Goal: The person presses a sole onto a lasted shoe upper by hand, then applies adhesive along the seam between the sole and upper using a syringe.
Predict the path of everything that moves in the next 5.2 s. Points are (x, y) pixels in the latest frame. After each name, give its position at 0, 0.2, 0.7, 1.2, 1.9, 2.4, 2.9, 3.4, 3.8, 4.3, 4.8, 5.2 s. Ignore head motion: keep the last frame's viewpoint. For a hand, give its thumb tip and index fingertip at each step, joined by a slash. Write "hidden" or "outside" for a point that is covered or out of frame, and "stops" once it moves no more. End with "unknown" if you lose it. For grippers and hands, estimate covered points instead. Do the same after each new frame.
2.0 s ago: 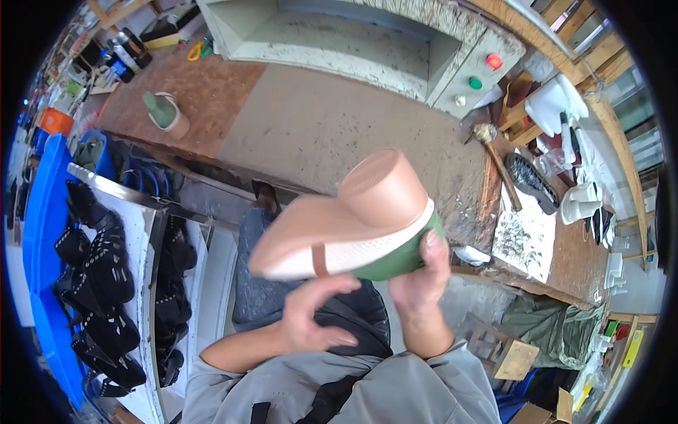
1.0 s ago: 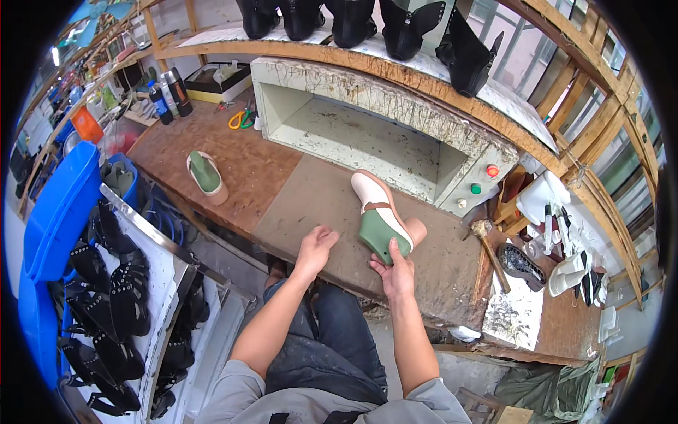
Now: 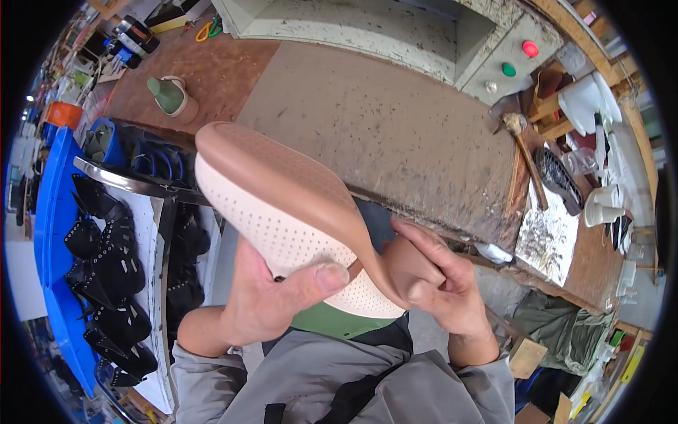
cream heeled shoe on green last: (312, 238) (303, 261) (319, 298) (338, 325) (322, 202) (392, 165) (395, 177) (374, 216) (310, 236) (317, 251) (321, 242) (331, 210)
left hand: (341, 268)/(337, 210) (346, 319)/(336, 243) (345, 323)/(325, 257) (358, 351)/(336, 278) (361, 260)/(308, 163) (397, 228)/(404, 159) (424, 260)/(409, 193) (367, 298)/(345, 233) (326, 310)/(333, 212) (329, 337)/(343, 227) (347, 327)/(339, 224) (363, 300)/(360, 203)
right hand: (412, 293)/(402, 227) (383, 317)/(388, 256) (361, 325)/(347, 284) (364, 342)/(361, 279) (372, 285)/(410, 204) (403, 232)/(410, 151) (413, 257)/(412, 191) (408, 271)/(382, 231) (377, 331)/(392, 270) (390, 338)/(396, 289) (398, 330)/(408, 282) (365, 324)/(408, 239)

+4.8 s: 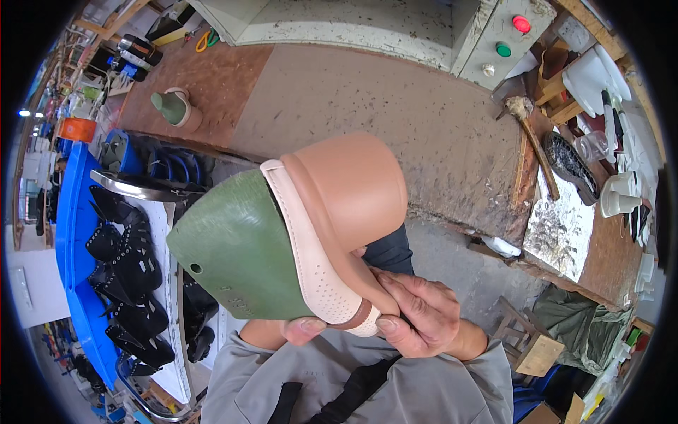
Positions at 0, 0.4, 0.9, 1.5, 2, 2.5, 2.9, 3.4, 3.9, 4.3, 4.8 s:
cream heeled shoe on green last: (297, 238) (303, 207) (325, 230) (361, 273) (363, 286) (356, 285) (351, 284) (360, 288) (364, 305) (349, 228) (360, 320)
left hand: (316, 319)/(319, 220) (328, 294)/(337, 199) (342, 299)/(363, 225) (346, 316)/(363, 266) (344, 330)/(364, 290) (338, 324)/(365, 284) (336, 319)/(357, 286) (351, 331)/(366, 301) (360, 318)/(367, 301) (357, 323)/(318, 226) (316, 327)/(332, 284)
right hand: (376, 325)/(385, 278) (344, 318)/(385, 234) (352, 319)/(385, 230) (386, 292)/(361, 246) (385, 331)/(363, 296) (386, 349)/(354, 289) (377, 363)/(360, 280) (405, 307)/(396, 219) (392, 293)/(372, 247) (349, 300)/(382, 207) (396, 353)/(373, 315)

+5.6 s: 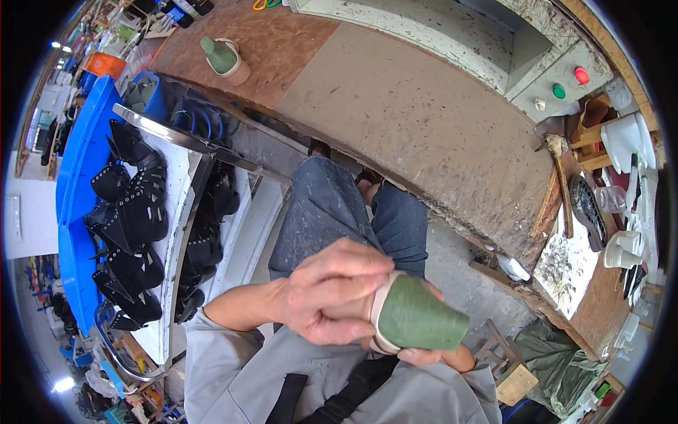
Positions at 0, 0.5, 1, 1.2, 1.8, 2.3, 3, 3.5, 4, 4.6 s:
cream heeled shoe on green last: (397, 313) (403, 275) (424, 255) (442, 242) (444, 246) (467, 249) (458, 197) (463, 169) (457, 160) (443, 162)
left hand: (366, 328)/(382, 275) (370, 314)/(385, 244) (381, 307)/(409, 250) (386, 287)/(406, 231) (394, 279)/(409, 221) (406, 273)/(430, 234) (421, 237)/(443, 195) (436, 225)/(433, 136) (442, 242)/(458, 171) (419, 241)/(430, 167)
right hand: (399, 343)/(399, 291) (425, 345)/(429, 293) (440, 324)/(444, 268) (454, 317)/(455, 264) unknown

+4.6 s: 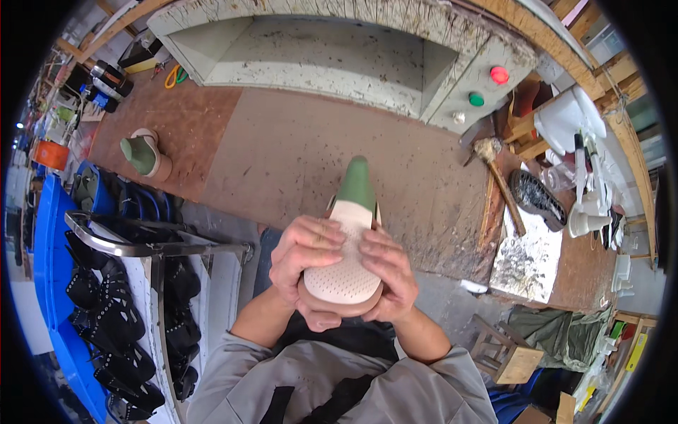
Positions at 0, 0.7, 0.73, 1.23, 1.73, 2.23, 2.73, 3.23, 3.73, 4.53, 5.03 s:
cream heeled shoe on green last: (347, 244) (284, 287) (276, 295) (214, 363) (245, 315) (266, 184) stops
adhesive syringe: (593, 167) hidden hidden hidden hidden (597, 181) (584, 171) (428, 293) (387, 323) (389, 318) (437, 238)
left hand: (338, 327)/(334, 256) (291, 300)/(297, 266) (288, 315)/(290, 273) (290, 419)/(276, 335) (272, 301)/(238, 266) (278, 173)/(241, 163) (244, 193)/(211, 186) (398, 319)/(401, 269) (355, 365)/(359, 341) (355, 347)/(360, 322) (300, 307)/(293, 291)
right hand: (357, 327)/(357, 260) (336, 335)/(333, 297) (340, 344)/(332, 306) (333, 406)/(309, 378) (307, 345)/(330, 287) (585, 183)/(606, 183) (585, 188)/(586, 182) (468, 327)/(453, 300) (429, 323)/(379, 319) (416, 323)/(373, 311) (457, 273)/(448, 244)

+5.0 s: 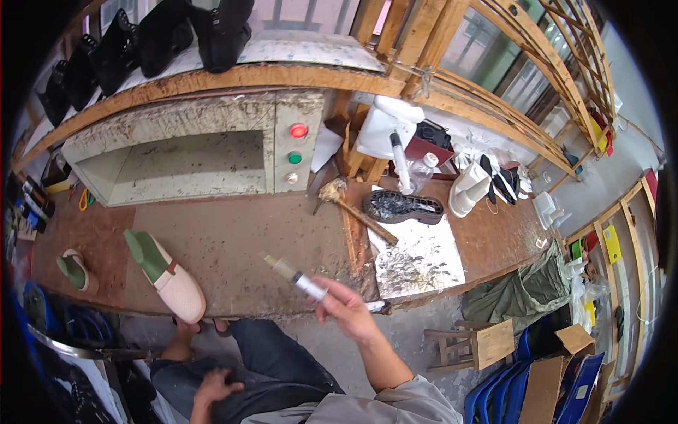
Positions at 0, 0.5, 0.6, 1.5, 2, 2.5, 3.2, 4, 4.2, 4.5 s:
cream heeled shoe on green last: (166, 276) (166, 276) (166, 276) (164, 337) (182, 337) (180, 337) (202, 347) (185, 343) stops
adhesive syringe: (300, 280) (408, 217) (415, 220) (402, 211) (220, 290) (180, 309) (166, 304) (173, 305) stops
left hand: (240, 383)/(230, 372) (262, 357)/(256, 358) (269, 349)/(264, 347) (177, 333)/(166, 322) (210, 356)/(190, 340) (210, 360)/(188, 336) (229, 370)/(215, 349) (211, 360)/(206, 337) (208, 362)/(203, 338) (207, 369)/(218, 358)
right hand: (327, 300)/(313, 281) (408, 223)/(412, 214) (416, 229)/(418, 216) (412, 214)/(418, 212) (230, 298)/(234, 280) (182, 318)/(185, 298) (160, 308)/(174, 288) (168, 309)/(180, 290) stops

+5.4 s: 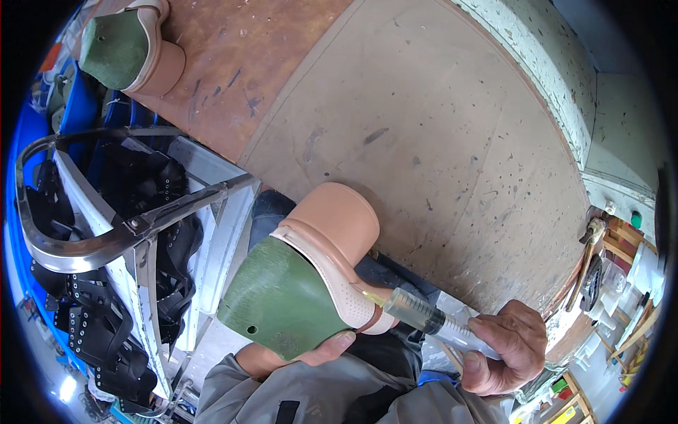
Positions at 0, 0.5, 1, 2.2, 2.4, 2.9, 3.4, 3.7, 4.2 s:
cream heeled shoe on green last: (307, 273) (295, 275) (288, 274) (314, 284) (317, 286) (352, 292) (329, 283) (336, 283) (333, 296)
adhesive syringe: (434, 321) (440, 329) (445, 331) (466, 352) (467, 355) (472, 361) (465, 363) (460, 364) (494, 327)
left hand: (366, 323)/(381, 286) (361, 327)/(373, 281) (351, 322)/(357, 265) (337, 348)/(334, 255) (346, 344)/(335, 254) (332, 352)/(375, 284) (298, 332)/(315, 256) (302, 327)/(319, 254) (264, 324)/(297, 255)
right hand: (463, 359)/(477, 322) (467, 358)/(479, 326) (473, 359)/(484, 328) (489, 379)/(499, 353) (489, 381)/(499, 356) (490, 383)/(501, 360) (479, 384)/(488, 366) (469, 385)/(480, 366) (446, 391)/(478, 342)

